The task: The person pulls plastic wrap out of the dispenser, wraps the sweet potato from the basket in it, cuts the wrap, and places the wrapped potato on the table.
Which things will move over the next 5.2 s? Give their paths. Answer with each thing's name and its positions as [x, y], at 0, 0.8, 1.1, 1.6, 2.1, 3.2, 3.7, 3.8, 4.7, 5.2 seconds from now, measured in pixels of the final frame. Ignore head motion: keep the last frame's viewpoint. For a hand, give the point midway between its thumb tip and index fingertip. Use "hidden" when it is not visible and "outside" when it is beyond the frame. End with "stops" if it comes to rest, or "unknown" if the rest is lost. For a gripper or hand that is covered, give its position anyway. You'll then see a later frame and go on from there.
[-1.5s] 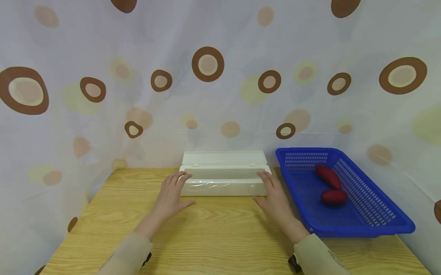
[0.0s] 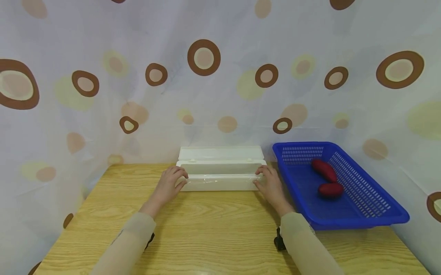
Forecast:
clear plastic wrap sheet: [221, 179] [222, 174] [223, 171] [223, 168] [223, 165] [222, 161] [222, 158] [222, 157] [222, 150] [223, 146]
left hand: [194, 179] [193, 174] [193, 172] [192, 168] [192, 164] [189, 154] [189, 151] [188, 149] [188, 136] [187, 130]
right hand: [259, 176] [264, 167] [266, 165] [265, 160] [265, 156] [266, 148] [267, 144] [267, 142] [271, 134] [271, 127]

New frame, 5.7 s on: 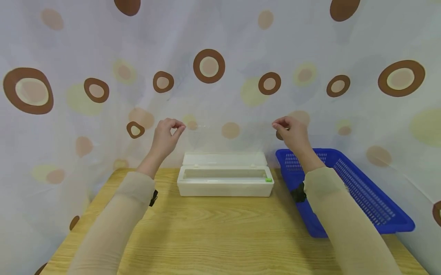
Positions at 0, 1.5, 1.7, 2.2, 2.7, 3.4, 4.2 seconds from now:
clear plastic wrap sheet: [227, 147] [227, 142] [227, 143] [227, 152] [227, 167] [226, 197] [227, 216]
left hand: [191, 128] [188, 120] [187, 122] [182, 137] [178, 164] [171, 211] [180, 251]
right hand: [276, 125] [280, 118] [281, 119] [288, 135] [293, 164] [293, 216] [287, 256]

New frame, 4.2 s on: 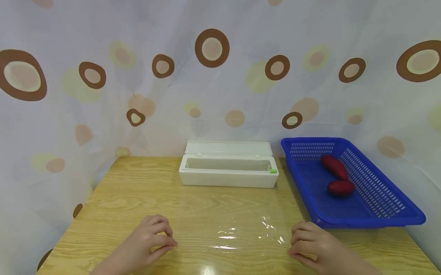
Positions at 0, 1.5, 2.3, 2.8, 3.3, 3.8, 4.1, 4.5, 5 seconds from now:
right hand: [292, 251] [283, 255] [284, 255] [289, 254] [295, 252] [300, 230] [318, 196] [330, 171] [330, 155]

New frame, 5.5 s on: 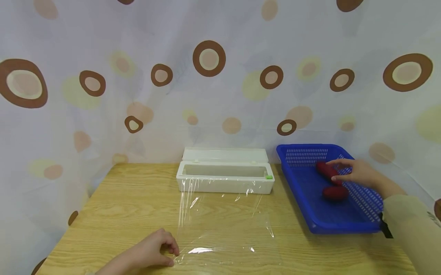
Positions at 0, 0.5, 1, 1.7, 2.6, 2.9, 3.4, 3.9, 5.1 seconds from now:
dark red sweet potato: [336, 193] [336, 193] [335, 193] [327, 198] [326, 181] [328, 174] [324, 162] [321, 155] [277, 167]
right hand: [330, 170] [332, 188] [334, 192] [329, 198] [327, 181] [325, 175] [323, 162] [320, 156] [279, 167]

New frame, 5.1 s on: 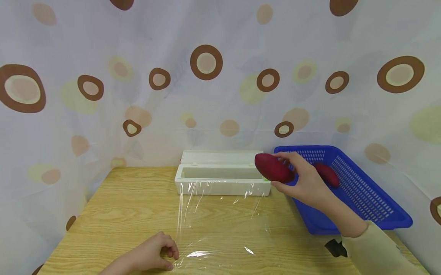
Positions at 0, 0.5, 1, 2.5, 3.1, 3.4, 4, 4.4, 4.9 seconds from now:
clear plastic wrap sheet: [224, 222] [223, 221] [221, 222] [219, 214] stops
dark red sweet potato: [274, 168] [253, 188] [237, 206] [224, 228] stops
left hand: [183, 258] [183, 258] [183, 258] [183, 256] [183, 252] [184, 249] [184, 244] [186, 255] [182, 263]
right hand: [276, 169] [255, 188] [240, 204] [228, 227] [228, 228] [229, 226] [229, 224] [229, 224] [247, 232]

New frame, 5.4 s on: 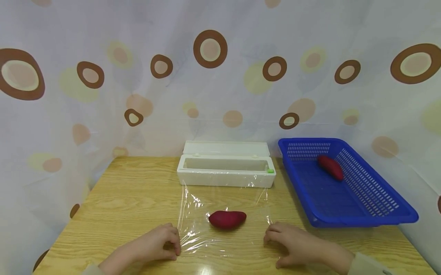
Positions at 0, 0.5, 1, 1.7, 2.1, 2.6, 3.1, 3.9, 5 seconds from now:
left hand: [186, 252] [185, 251] [186, 248] [186, 244] [186, 230] [188, 216] [189, 207] [192, 209] [186, 197]
right hand: [272, 250] [276, 247] [277, 244] [276, 237] [278, 221] [274, 209] [272, 206] [270, 211] [256, 206]

